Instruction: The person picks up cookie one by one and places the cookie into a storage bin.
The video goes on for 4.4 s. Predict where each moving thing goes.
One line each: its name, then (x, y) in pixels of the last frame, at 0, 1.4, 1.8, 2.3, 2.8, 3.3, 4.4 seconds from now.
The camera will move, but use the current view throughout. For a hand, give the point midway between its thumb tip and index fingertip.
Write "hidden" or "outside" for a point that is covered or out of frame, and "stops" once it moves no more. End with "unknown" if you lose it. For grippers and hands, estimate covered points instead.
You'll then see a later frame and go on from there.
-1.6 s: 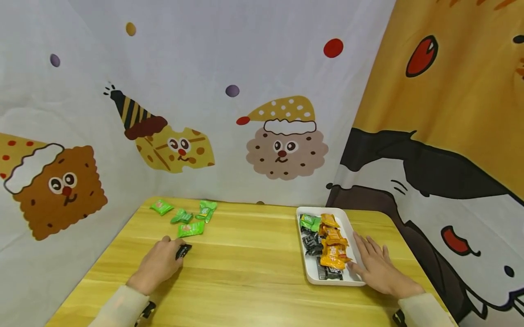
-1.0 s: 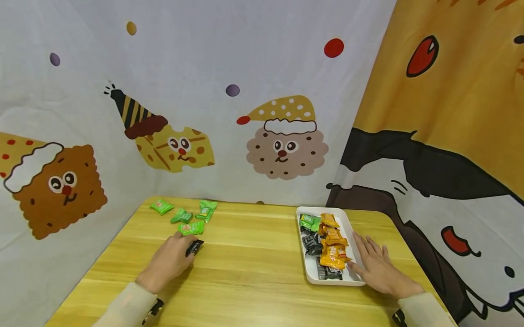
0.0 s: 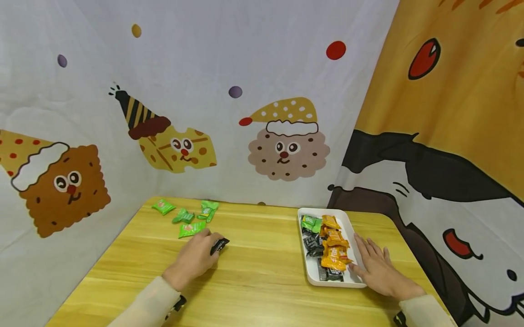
black cookie packet: (219, 245) (263, 244) (275, 245) (294, 248) (313, 253) (324, 267) (318, 271)
left hand: (220, 247) (264, 248) (277, 249) (294, 250) (315, 254) (328, 264) (319, 269)

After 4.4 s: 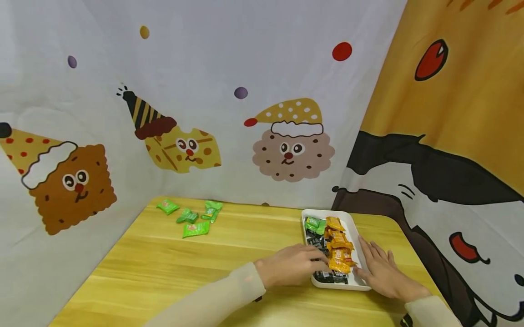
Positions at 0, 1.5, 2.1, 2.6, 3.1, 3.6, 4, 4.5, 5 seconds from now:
bright green cookie packet: (196, 229) (196, 229) (201, 231) (200, 230) (201, 230) (202, 230) (201, 231) (205, 234) (207, 235)
left hand: (324, 271) (206, 229) (196, 235) (196, 235) (202, 234) (202, 235) (203, 236) (205, 237) (208, 239)

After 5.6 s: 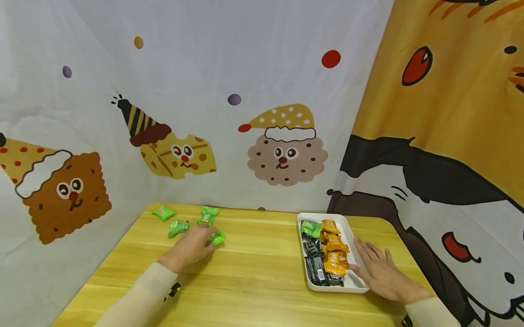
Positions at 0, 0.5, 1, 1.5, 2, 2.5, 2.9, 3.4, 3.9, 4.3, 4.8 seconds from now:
bright green cookie packet: (216, 239) (233, 238) (251, 240) (277, 246) (304, 249) (331, 256) (342, 264) (350, 270) (350, 272) stops
left hand: (217, 242) (233, 242) (253, 244) (277, 248) (304, 252) (332, 259) (344, 265) (355, 262) (354, 270) (343, 264) (294, 242)

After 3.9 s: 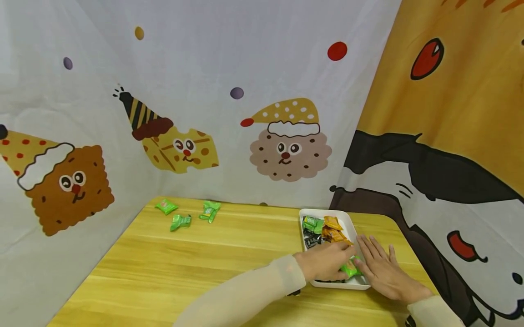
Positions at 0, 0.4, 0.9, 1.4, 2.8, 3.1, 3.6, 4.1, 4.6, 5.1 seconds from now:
light green cookie packet: (210, 211) (210, 211) (210, 211) (210, 211) (211, 209) (212, 210) (214, 213) (216, 216) (217, 216) (221, 218)
left hand: (356, 267) (345, 261) (296, 238) (255, 225) (214, 217) (215, 216) (215, 220) stops

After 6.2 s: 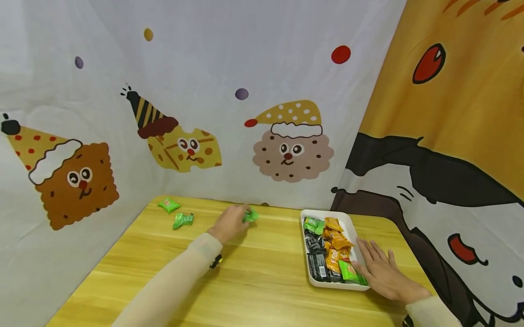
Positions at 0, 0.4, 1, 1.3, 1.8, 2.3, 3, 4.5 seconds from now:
light green cookie packet: (250, 216) (265, 214) (292, 218) (307, 225) (337, 236) (351, 249) (352, 255) (350, 256)
left hand: (250, 219) (265, 217) (293, 222) (307, 227) (335, 239) (350, 251) (349, 250) (255, 224)

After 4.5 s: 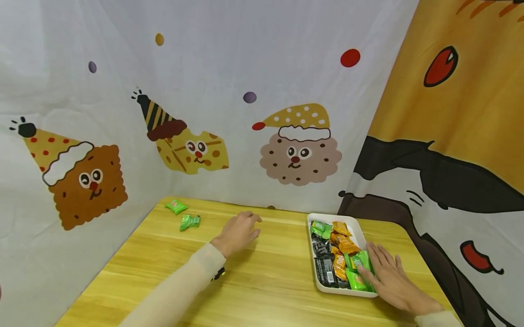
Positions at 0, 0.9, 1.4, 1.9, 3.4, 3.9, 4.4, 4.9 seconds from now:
darker green cookie packet: (189, 222) (193, 221) (195, 220) (195, 222) (194, 224) (198, 224) (209, 223) (232, 226)
left hand: (262, 227) (208, 222) (197, 222) (195, 225) (195, 227) (199, 228) (210, 227) (233, 230)

